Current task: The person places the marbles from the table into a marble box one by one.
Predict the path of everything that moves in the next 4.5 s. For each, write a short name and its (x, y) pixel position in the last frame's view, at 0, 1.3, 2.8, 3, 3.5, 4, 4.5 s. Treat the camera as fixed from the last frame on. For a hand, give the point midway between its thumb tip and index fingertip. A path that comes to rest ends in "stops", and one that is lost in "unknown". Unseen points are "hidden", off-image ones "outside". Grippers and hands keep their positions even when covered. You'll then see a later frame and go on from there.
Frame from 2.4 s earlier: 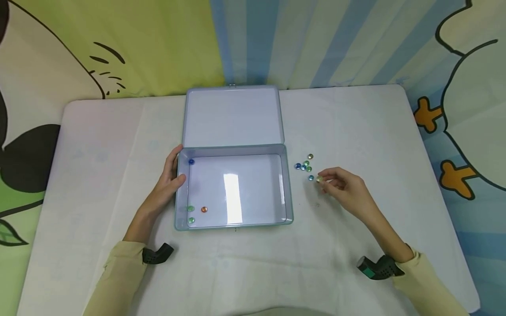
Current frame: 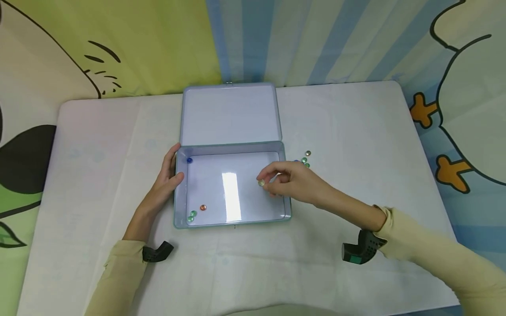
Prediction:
pale green marble: (262, 183) (216, 177) (195, 206) stops
right hand: (261, 185) (215, 179) (255, 217) (288, 222) (314, 211) (308, 190) (311, 177)

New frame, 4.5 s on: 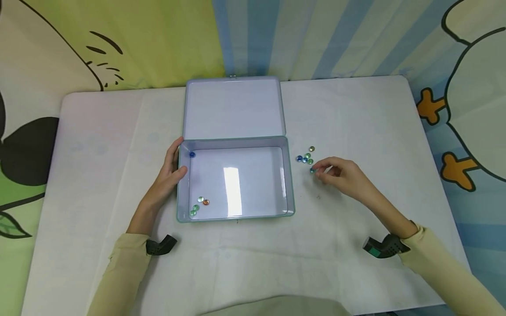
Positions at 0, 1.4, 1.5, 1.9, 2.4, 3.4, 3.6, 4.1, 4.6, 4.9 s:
light blue marble: (312, 170) (313, 174) (312, 174) (306, 173) (301, 174) (286, 175) (279, 177) (272, 175) (259, 180) (242, 177)
right hand: (315, 174) (311, 178) (311, 178) (305, 177) (300, 178) (284, 180) (277, 182) (270, 181) (256, 185) (239, 181)

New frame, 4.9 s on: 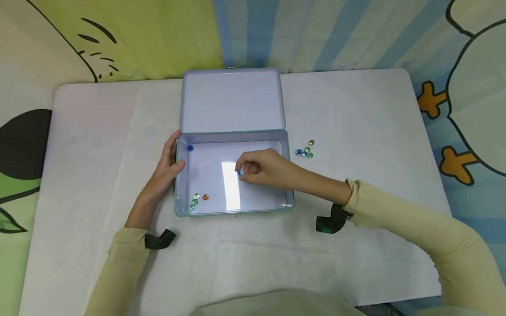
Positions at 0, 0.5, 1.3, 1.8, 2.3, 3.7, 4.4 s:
light blue marble: (241, 172) (219, 165) (219, 161) (208, 201) stops
right hand: (238, 176) (215, 170) (217, 167) (223, 164) (277, 219) (313, 145) (314, 142)

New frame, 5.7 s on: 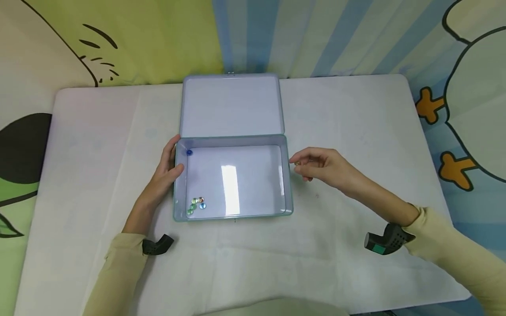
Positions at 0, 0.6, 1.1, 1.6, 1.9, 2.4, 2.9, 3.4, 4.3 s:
clear amber marble: (296, 164) (289, 167) (274, 169) (261, 169) (255, 169) (238, 163) (228, 160) (223, 168) (224, 169)
right hand: (293, 166) (284, 170) (267, 174) (254, 174) (249, 174) (232, 168) (222, 163) (220, 172) (221, 172)

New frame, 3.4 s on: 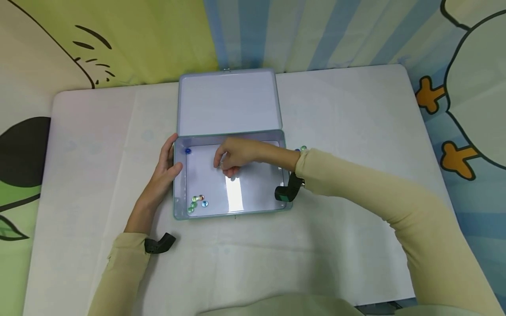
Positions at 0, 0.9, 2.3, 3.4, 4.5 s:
clear amber marble: (221, 165) (222, 167) (188, 194) stops
right hand: (218, 169) (219, 170) (307, 170) (311, 155) (303, 162)

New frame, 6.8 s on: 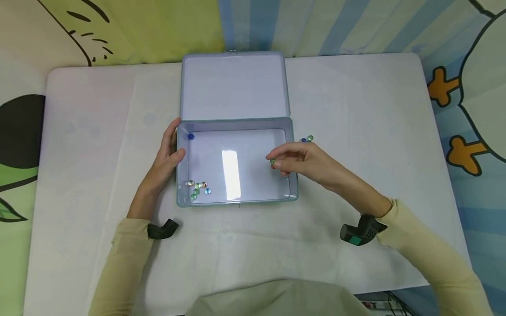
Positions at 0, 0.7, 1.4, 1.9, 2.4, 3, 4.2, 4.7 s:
green marble: (273, 162) (230, 149) (224, 150) (224, 153) (221, 164) stops
right hand: (271, 162) (225, 150) (220, 152) (220, 150) (273, 149) (318, 144) (310, 137) (316, 139)

